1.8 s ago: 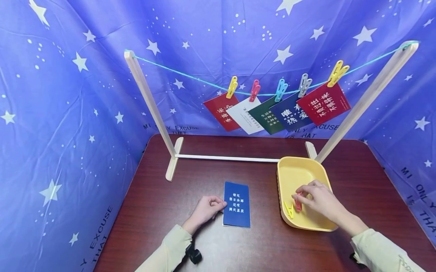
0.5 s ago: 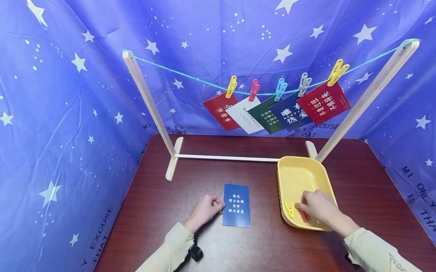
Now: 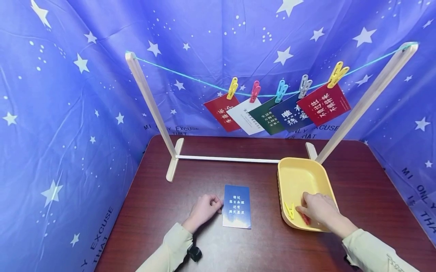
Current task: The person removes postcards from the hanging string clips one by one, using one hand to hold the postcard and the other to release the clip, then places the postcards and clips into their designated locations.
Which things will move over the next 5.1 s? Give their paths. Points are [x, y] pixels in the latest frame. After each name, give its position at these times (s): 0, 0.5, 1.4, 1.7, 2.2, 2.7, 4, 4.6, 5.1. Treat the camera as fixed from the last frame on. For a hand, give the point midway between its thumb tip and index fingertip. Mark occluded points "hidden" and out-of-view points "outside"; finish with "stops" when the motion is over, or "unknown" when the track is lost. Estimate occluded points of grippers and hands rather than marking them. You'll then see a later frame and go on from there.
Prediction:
left hand: [228, 206] [225, 203] [221, 185] [220, 181] [221, 172] [222, 160] [223, 135] [223, 128] [227, 125]
right hand: [307, 209] [309, 203] [304, 188] [298, 176] [283, 159] [274, 136] [243, 97] [239, 82] [238, 83]

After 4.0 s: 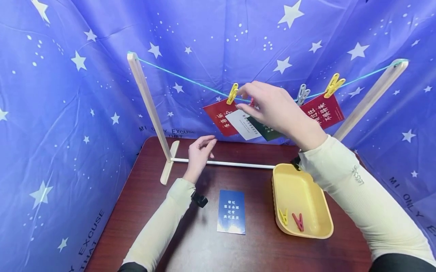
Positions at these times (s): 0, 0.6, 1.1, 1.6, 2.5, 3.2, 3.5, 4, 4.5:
red postcard: [221, 117] [221, 117] [221, 117] [222, 120] [223, 119] [220, 118] [220, 118] [215, 119] [213, 120]
left hand: [221, 139] [221, 132] [225, 129] [226, 132] [226, 133] [223, 133] [221, 133] [215, 134] [212, 136]
right hand: [244, 102] [240, 88] [239, 89] [240, 89] [245, 91] [246, 87] [247, 84] [250, 84] [253, 85]

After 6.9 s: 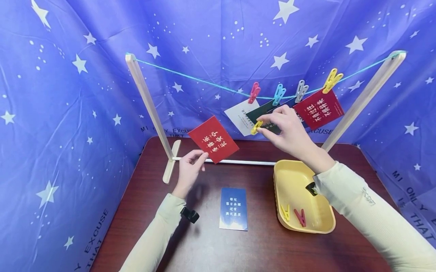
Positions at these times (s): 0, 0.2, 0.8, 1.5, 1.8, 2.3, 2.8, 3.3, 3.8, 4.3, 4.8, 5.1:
red postcard: [214, 140] [215, 141] [218, 147] [225, 157] [227, 162] [228, 172] [232, 187] [234, 197] [234, 202] [234, 205] stops
yellow clothespin: [257, 127] [259, 131] [263, 140] [274, 156] [280, 160] [288, 177] [298, 187] [301, 195] [301, 202] [302, 205] [304, 206] [306, 207]
left hand: [212, 155] [212, 156] [215, 161] [219, 169] [220, 172] [221, 182] [225, 195] [227, 204] [228, 208] stops
right hand: [265, 127] [267, 130] [270, 138] [279, 154] [286, 159] [294, 173] [301, 182] [306, 189] [306, 195] [307, 197] [309, 200] [311, 200]

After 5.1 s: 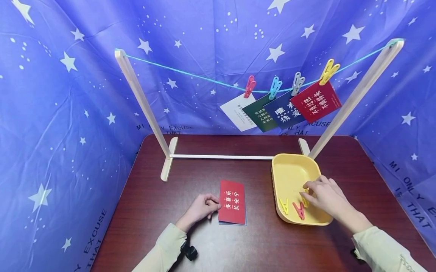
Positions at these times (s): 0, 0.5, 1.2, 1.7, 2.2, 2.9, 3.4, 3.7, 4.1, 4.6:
yellow clothespin: [305, 201] [308, 207] [310, 211] stops
left hand: [226, 207] [225, 207] [224, 206] [224, 206] [224, 205] [225, 204] [222, 199] [223, 198] [225, 193] [229, 179]
right hand: [310, 194] [314, 200] [314, 205] [315, 206] [314, 204] [309, 197] [302, 192] [300, 185] [294, 174] [281, 161]

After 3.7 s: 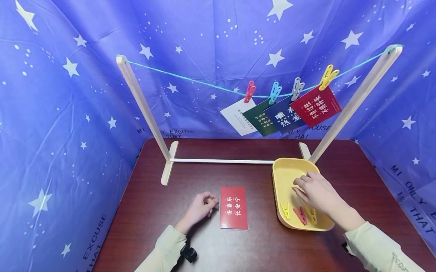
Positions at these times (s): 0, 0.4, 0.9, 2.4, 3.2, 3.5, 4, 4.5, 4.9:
left hand: [224, 202] [225, 198] [229, 183] [235, 129] [238, 124] stops
right hand: [301, 189] [295, 178] [281, 165] [255, 85] [254, 86] [256, 86] [255, 86] [260, 88] [261, 88]

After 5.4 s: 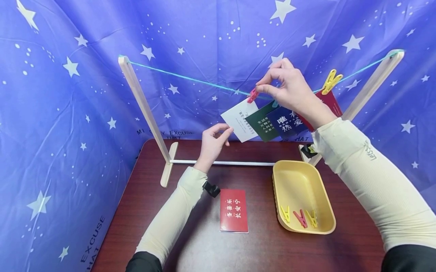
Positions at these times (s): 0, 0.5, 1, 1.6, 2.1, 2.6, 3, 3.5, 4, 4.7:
white postcard: [240, 120] [239, 121] [236, 122] [229, 125] [227, 129] [227, 135] [231, 145] [234, 157] [237, 171] [237, 192]
red clothespin: [253, 94] [255, 88] [259, 87] [267, 97] [273, 107] [276, 122] [283, 132] [286, 146] [288, 154] [288, 171]
left hand: [238, 128] [236, 130] [232, 131] [223, 134] [221, 138] [221, 144] [223, 150] [225, 158] [228, 170] [228, 189]
right hand: [265, 87] [267, 80] [272, 79] [282, 89] [287, 102] [289, 119] [294, 129] [295, 143] [296, 152] [294, 166]

